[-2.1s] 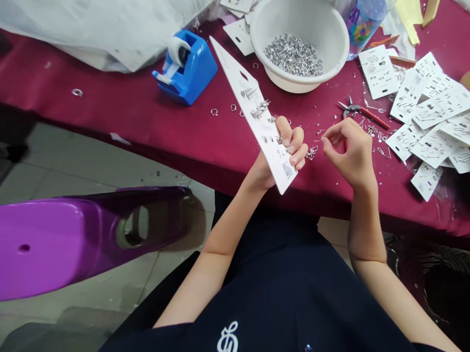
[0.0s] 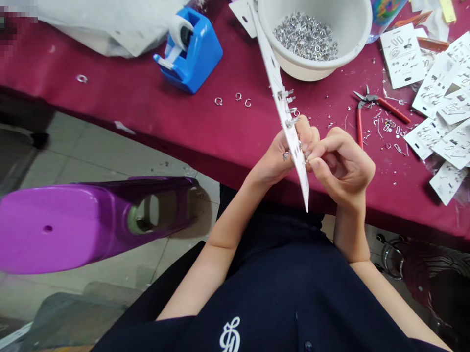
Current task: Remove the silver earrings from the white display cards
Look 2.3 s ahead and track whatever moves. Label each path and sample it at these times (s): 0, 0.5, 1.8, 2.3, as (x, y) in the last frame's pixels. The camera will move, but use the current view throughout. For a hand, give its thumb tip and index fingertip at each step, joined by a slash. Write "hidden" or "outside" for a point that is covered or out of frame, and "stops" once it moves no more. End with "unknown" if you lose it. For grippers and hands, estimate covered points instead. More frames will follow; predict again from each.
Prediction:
white earring display card: (281, 102) (286, 100) (269, 103) (276, 109)
left hand: (286, 141)/(300, 150) (295, 160)/(301, 153) (318, 131)/(289, 142) (308, 151)/(300, 155)
right hand: (308, 159)/(307, 164) (308, 163)/(309, 168) (349, 148)/(345, 146) (320, 157)/(324, 163)

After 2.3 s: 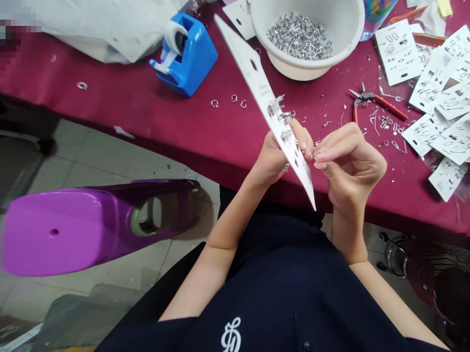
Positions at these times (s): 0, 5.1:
white earring display card: (268, 110) (348, 100)
left hand: (300, 150)/(295, 154) (328, 148)/(313, 146)
right hand: (312, 156)/(317, 162) (364, 163)/(329, 139)

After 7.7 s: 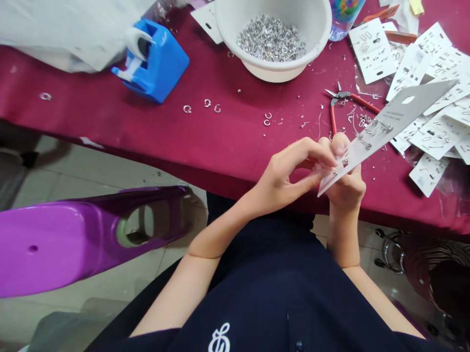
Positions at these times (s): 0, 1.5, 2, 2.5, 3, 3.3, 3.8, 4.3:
white earring display card: (382, 132) (385, 139) (381, 140) (379, 139) (379, 140) (377, 139) (370, 138) (370, 142)
left hand: (330, 176)/(335, 170) (336, 185)/(329, 165) (334, 186)/(330, 158) (330, 185)/(321, 156) (332, 186)/(327, 156) (328, 187)/(323, 159) (320, 187)/(312, 170) (330, 194)/(311, 176)
right hand: (335, 174)/(338, 158) (347, 187)/(344, 165) (338, 188)/(340, 166) (337, 185)/(340, 165) (337, 188)/(340, 165) (337, 190)/(339, 165) (328, 185)/(336, 163) (333, 196)/(339, 166)

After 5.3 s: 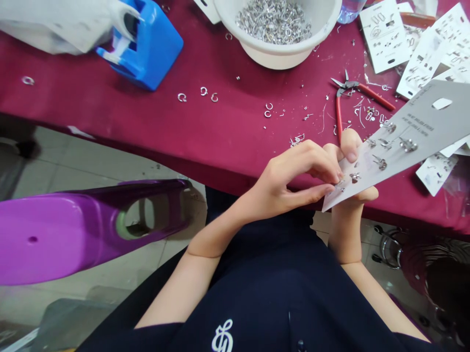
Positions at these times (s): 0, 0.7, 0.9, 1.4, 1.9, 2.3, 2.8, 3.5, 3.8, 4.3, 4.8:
white earring display card: (397, 142) (348, 129) (387, 120) (401, 117) (390, 119) (374, 120) (350, 121) (348, 119) (348, 116) (337, 119) (319, 116)
left hand: (336, 194)/(336, 188) (315, 143)/(315, 141) (303, 116)/(306, 116) (309, 119)/(313, 121) (323, 144)/(324, 142) (336, 160)/(331, 161) (313, 160)/(312, 152) (314, 168)/(312, 163) (312, 165)/(312, 168) (317, 168)/(312, 165) (312, 166)/(307, 165)
right hand: (358, 195)/(349, 166) (340, 157)/(348, 132) (369, 141)/(381, 129) (372, 142)/(394, 128) (360, 145)/(386, 125) (343, 157)/(364, 135) (322, 161)/(341, 137) (322, 162)/(338, 136) (317, 165)/(335, 136) (305, 169)/(326, 141) (303, 174)/(302, 148)

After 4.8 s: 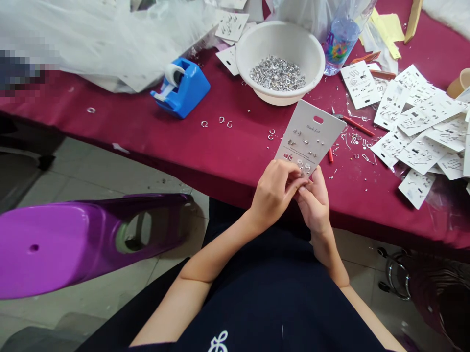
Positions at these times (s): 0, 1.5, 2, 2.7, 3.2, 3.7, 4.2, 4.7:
white earring display card: (308, 140) (330, 155) (408, 185) (438, 198) (447, 202) (449, 204) (449, 203) (419, 200)
left hand: (305, 178)/(300, 176) (321, 181)/(314, 159) (345, 165)/(357, 152) (355, 123)/(356, 128) (347, 130)/(351, 133) (350, 133)/(351, 139) (361, 152)/(361, 154) (342, 178)/(325, 173)
right hand: (297, 184)/(297, 164) (326, 176)/(316, 167) (387, 192)/(384, 184) (399, 200)/(392, 196) (399, 201)/(396, 200) (403, 206)/(402, 203) (406, 208)/(389, 206) (381, 203)/(358, 205)

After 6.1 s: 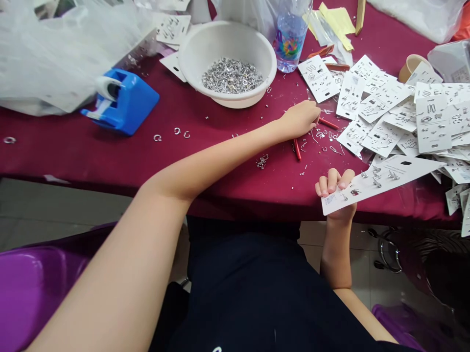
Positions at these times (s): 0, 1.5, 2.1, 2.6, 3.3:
white earring display card: (380, 179) (387, 186) (329, 180) (302, 178) (306, 183)
left hand: (311, 124)/(314, 125) (341, 169)/(341, 171) (299, 186)/(295, 186) (290, 184)/(285, 184) (288, 194)/(279, 190)
right hand: (347, 192)/(340, 191) (361, 189)/(344, 194) (298, 188)/(301, 189) (283, 186)/(294, 185) (282, 194)/(291, 191)

